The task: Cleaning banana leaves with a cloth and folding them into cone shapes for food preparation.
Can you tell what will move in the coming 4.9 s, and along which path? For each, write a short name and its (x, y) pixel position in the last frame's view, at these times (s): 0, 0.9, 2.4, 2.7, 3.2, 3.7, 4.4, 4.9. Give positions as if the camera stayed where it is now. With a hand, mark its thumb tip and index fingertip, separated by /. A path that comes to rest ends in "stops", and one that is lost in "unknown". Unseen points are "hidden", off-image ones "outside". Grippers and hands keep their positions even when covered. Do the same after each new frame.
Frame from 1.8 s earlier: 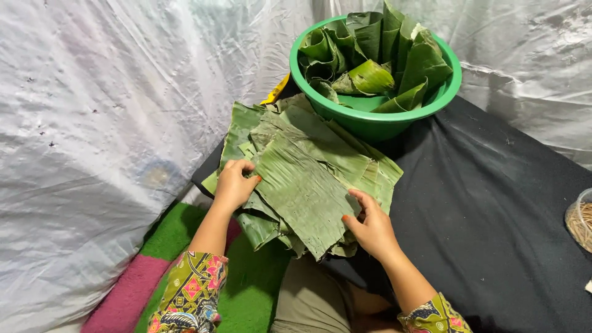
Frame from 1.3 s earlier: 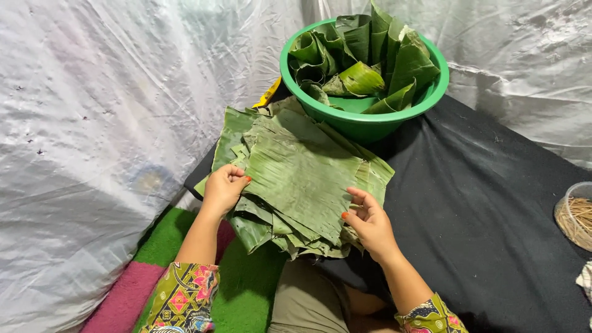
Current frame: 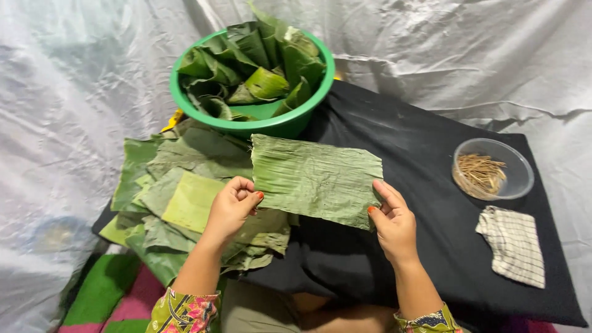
rectangular green banana leaf piece: (317, 181) (398, 189) (399, 195) (400, 197) (396, 203) (402, 202) (407, 206) (406, 209)
white checkered cloth: (513, 244) (513, 244) (513, 244) (513, 244) (526, 245) (551, 239) (383, 206) (407, 209)
left hand: (260, 196)/(253, 190) (347, 201)/(345, 195) (347, 200)/(354, 184) (347, 204)/(354, 188) (347, 206)/(352, 190) (358, 221)/(358, 191) (365, 225)/(357, 186) (364, 226)/(358, 187)
right hand: (369, 212)/(375, 182) (447, 218)/(453, 193) (459, 219)/(443, 196) (462, 216)/(453, 194) (494, 238)/(509, 223) (527, 234)/(543, 219) (372, 217)/(375, 192) (395, 215)/(399, 190)

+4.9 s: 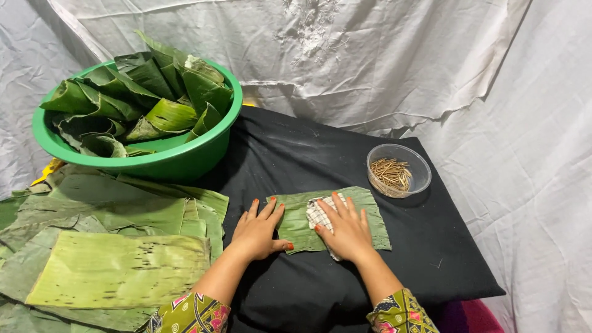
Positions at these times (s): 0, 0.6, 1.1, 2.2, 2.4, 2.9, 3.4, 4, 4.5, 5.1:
white checkered cloth: (328, 220) (351, 215) (309, 216) (323, 216) (319, 215) (334, 210) (335, 208) (316, 210) (352, 204) (317, 210)
right hand: (319, 228)/(320, 203) (339, 221)/(345, 198) (303, 222)/(306, 198) (323, 231)/(314, 221) (318, 234)/(310, 215) (330, 224)/(329, 198) (331, 227)/(331, 200) (315, 231)/(309, 207) (343, 215)/(346, 194) (314, 235)/(308, 210)

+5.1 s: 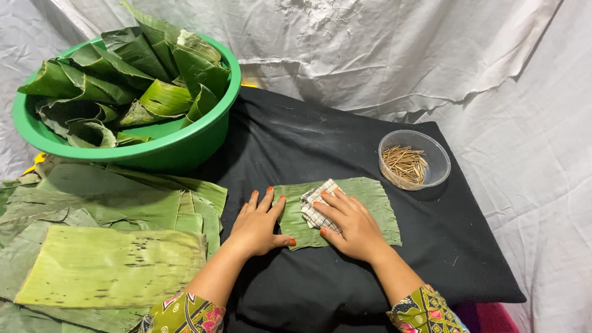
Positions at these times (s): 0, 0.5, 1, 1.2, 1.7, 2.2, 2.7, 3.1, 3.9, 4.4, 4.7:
white checkered cloth: (323, 205) (345, 198) (340, 198) (317, 209) (330, 200) (346, 192) (317, 203) (353, 191) (312, 213) stops
right hand: (320, 230)/(313, 203) (337, 213)/(337, 191) (338, 214)/(337, 195) (321, 227)/(319, 214) (328, 220)/(324, 196) (342, 210)/(345, 188) (327, 229)/(317, 208) (355, 210)/(355, 191) (322, 239)/(312, 216) stops

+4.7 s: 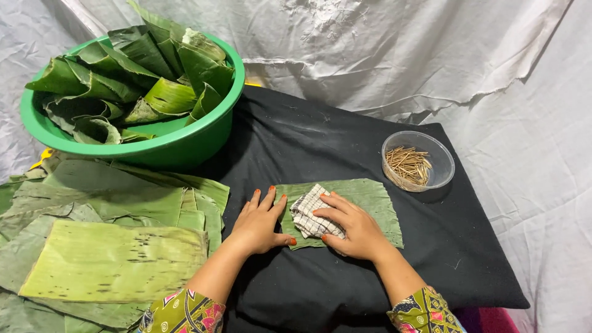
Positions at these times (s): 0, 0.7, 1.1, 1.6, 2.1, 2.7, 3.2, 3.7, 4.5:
white checkered cloth: (314, 212) (341, 194) (340, 194) (318, 206) (345, 193) (313, 208) (342, 195) (332, 206) (340, 209)
right hand: (324, 237)/(314, 213) (340, 215)/(342, 190) (336, 215)/(340, 190) (321, 230)/(314, 204) (343, 214)/(345, 189) (317, 239)/(311, 207) (341, 216)/(341, 192) (331, 220)/(336, 195) (386, 209)/(388, 194)

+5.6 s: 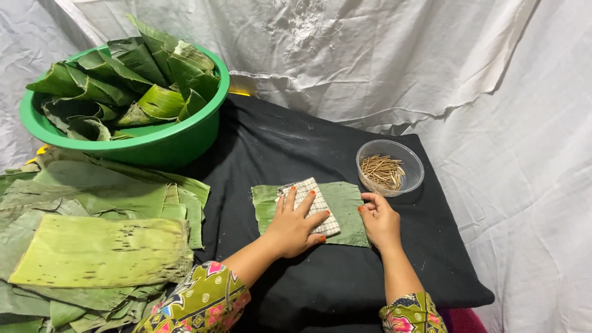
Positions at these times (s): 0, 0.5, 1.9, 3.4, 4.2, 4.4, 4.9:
white checkered cloth: (308, 209) (285, 210) (295, 211) (310, 210) (298, 212) (288, 212) (281, 209)
left hand: (323, 239)/(325, 214) (303, 230)/(300, 218) (307, 235)/(311, 205) (322, 235)/(323, 201) (307, 237)/(310, 202) (297, 235)/(300, 200) (295, 233)/(293, 198)

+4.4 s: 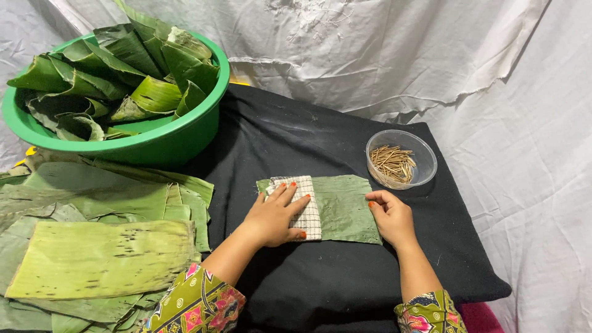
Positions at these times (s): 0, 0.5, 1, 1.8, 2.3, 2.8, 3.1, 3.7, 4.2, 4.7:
white checkered cloth: (293, 208) (287, 206) (315, 208) (292, 201) (322, 209) (296, 203) (292, 201) (311, 208) (285, 202) (256, 198)
left hand: (305, 234)/(306, 197) (303, 233)/(300, 195) (332, 234)/(332, 201) (312, 222)/(307, 193) (340, 236)/(340, 204) (314, 226)/(314, 197) (311, 224)/(309, 195) (329, 243)/(332, 214) (308, 232)/(305, 207) (271, 210)/(264, 207)

